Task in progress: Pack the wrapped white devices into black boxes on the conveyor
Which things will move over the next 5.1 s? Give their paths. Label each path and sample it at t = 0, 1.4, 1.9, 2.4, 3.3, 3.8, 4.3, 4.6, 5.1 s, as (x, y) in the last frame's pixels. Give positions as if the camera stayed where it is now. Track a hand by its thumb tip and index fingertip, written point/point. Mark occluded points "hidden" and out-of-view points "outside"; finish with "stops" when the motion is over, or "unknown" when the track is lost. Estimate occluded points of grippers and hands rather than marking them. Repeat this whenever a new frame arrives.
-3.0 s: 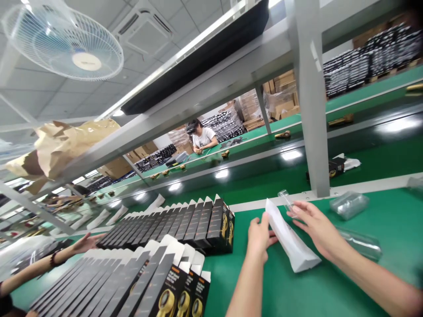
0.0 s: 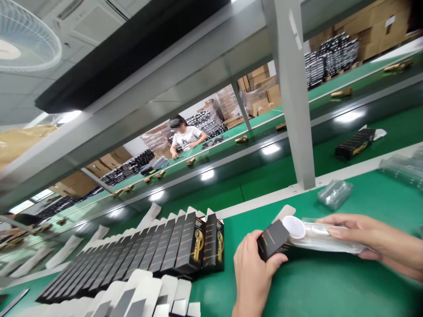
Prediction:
black product box: (274, 240) (252, 178) (285, 166) stops
white wrapped device: (149, 217) (149, 217) (149, 217) (149, 217) (149, 217) (185, 202) (230, 183) (289, 221) (287, 250)
clear plastic tray: (347, 232) (347, 232) (346, 227) (339, 221) hidden hidden (303, 219) (286, 196) (281, 212)
left hand: (286, 256)/(263, 235) (266, 239)/(272, 236) (269, 239)/(276, 238) (271, 242)/(279, 242) (202, 179)/(197, 179) unknown
right hand: (329, 227)/(317, 223) (263, 166)/(264, 167) (357, 240)/(365, 250) (345, 230)/(357, 239) unknown

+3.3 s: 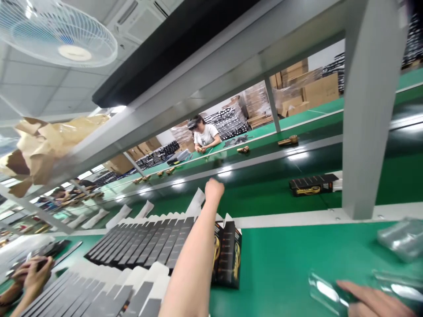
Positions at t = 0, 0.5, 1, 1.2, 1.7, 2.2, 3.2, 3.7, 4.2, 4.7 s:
white wrapped device: (196, 203) (223, 203) (266, 203) (332, 260) (333, 303) (315, 284) (306, 259) (340, 269) (387, 283) outside
clear plastic tray: hidden hidden (354, 260) (333, 224) (321, 241) (346, 223) (323, 274) (359, 282) (409, 292) outside
black product box: (231, 255) (231, 255) (231, 255) (231, 255) (231, 255) (231, 255) (231, 255) (236, 240) (309, 268) outside

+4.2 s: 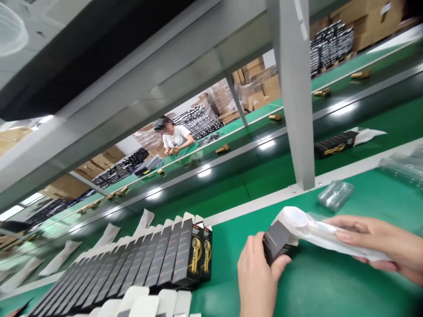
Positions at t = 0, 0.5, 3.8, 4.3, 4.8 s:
white wrapped device: (324, 234) (347, 259) hidden hidden hidden
clear plastic tray: (337, 236) (357, 257) hidden hidden hidden
black product box: (279, 241) (318, 270) (271, 167) stops
white wrapped device: (144, 223) (144, 223) hidden (215, 196) (266, 237)
clear plastic tray: (350, 239) (350, 239) hidden hidden (292, 232)
left hand: (280, 256)/(264, 236) (344, 315)/(300, 254) unknown
right hand: (335, 228)/(326, 229) (350, 265)/(331, 256) unknown

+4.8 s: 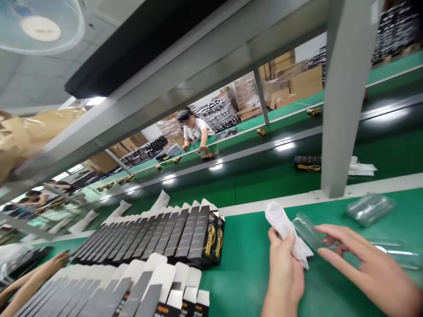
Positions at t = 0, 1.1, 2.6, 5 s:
white wrapped device: (288, 232) (323, 229) (360, 256) hidden
clear plastic tray: (312, 235) (334, 233) (373, 258) hidden
black product box: (205, 233) (205, 233) (297, 248) (283, 167)
white wrapped device: (159, 203) (159, 203) (159, 203) (197, 196)
left hand: (290, 229)/(282, 223) (253, 229)/(240, 215) (313, 268)/(285, 236) (217, 177)/(212, 175)
right hand: (318, 251)/(312, 231) (333, 237)/(322, 216) (367, 242)/(352, 245) unknown

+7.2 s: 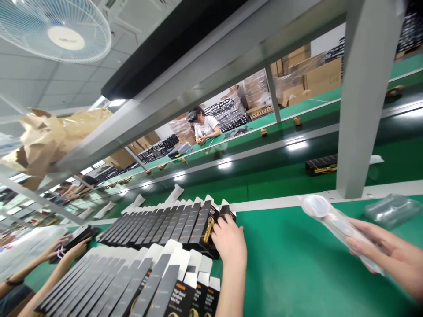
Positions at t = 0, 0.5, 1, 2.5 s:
black product box: (227, 217) (283, 226) (345, 269) (275, 170)
left hand: (235, 225)/(227, 215) (283, 240)/(271, 222) (361, 308)/(322, 250) (296, 235)/(298, 230)

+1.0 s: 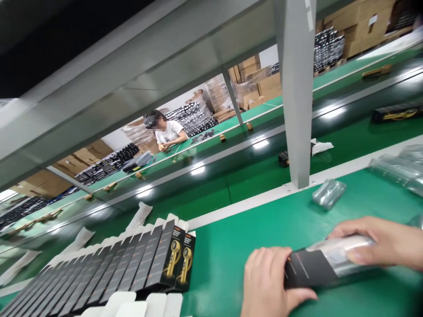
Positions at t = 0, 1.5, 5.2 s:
black product box: (309, 269) (241, 175) (241, 175)
left hand: (327, 309)/(289, 253) (267, 239)/(269, 233) unknown
right hand: (345, 254)/(330, 248) outside/(391, 208) unknown

